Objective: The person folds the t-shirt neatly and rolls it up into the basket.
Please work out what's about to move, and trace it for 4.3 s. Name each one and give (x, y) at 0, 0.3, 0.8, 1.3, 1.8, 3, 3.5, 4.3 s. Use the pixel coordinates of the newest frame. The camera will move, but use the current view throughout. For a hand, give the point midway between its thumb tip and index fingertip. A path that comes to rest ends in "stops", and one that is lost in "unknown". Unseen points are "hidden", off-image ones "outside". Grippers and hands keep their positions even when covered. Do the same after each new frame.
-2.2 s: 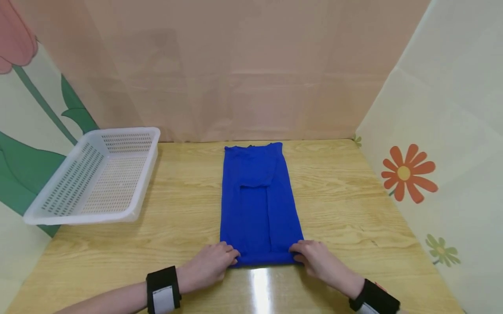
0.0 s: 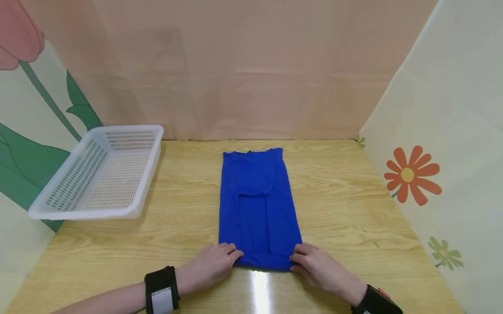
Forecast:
left hand: (250, 260) (248, 262) (246, 263) (258, 267) (254, 260) (247, 254) (255, 267) (255, 254)
right hand: (304, 266) (306, 262) (306, 258) (303, 256) (303, 255) (297, 259) (296, 254) (293, 253)

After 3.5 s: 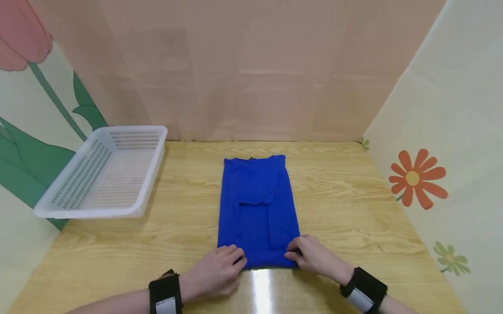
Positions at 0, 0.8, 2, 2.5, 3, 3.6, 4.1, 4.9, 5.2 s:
left hand: (257, 268) (257, 255) (258, 247) (253, 245) (253, 242) (253, 237) (253, 236) (256, 238) (255, 233)
right hand: (299, 256) (295, 255) (293, 248) (294, 243) (295, 243) (292, 247) (295, 242) (299, 237) (297, 233)

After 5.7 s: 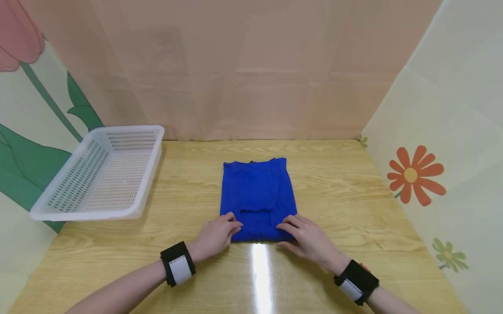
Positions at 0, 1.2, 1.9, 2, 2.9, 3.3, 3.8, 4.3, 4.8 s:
blue t-shirt: (257, 201) (258, 199) (257, 198) (257, 198) (257, 194) (257, 193) (257, 192) stops
left hand: (254, 229) (258, 233) (258, 224) (258, 222) (256, 217) (256, 217) (256, 209) stops
right hand: (291, 235) (291, 224) (291, 221) (290, 222) (290, 215) (290, 212) (290, 209) (291, 210) (290, 203)

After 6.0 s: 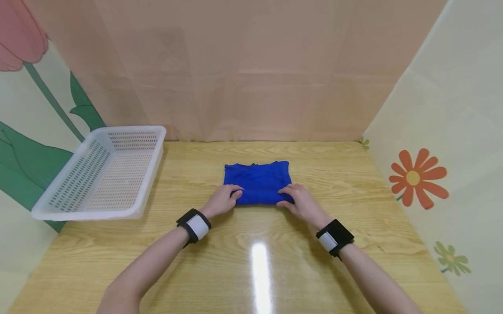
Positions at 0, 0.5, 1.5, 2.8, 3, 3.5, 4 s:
left hand: (256, 191) (255, 193) (254, 191) (252, 183) (252, 181) (260, 183) (258, 183)
right hand: (290, 199) (290, 195) (291, 189) (281, 189) (281, 188) (281, 182) (280, 176)

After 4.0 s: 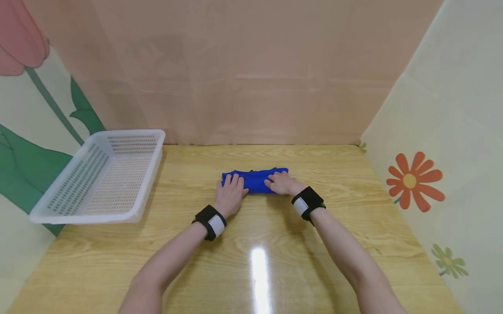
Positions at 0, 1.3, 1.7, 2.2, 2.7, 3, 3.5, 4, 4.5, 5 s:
left hand: (257, 186) (260, 181) (260, 178) (260, 172) (260, 169) (259, 168) (257, 174) (257, 174) (259, 185) (263, 185)
right hand: (279, 179) (274, 178) (273, 173) (272, 170) (268, 174) (269, 173) (268, 168) (268, 166) (266, 169) (268, 174)

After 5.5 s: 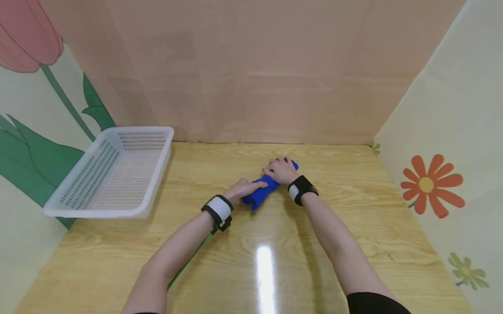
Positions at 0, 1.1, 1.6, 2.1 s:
blue t-shirt: (270, 183) (274, 184) (269, 185) (247, 182)
left hand: (272, 185) (282, 190) (283, 191) (265, 166)
right hand: (278, 175) (308, 165) (290, 161) (267, 156)

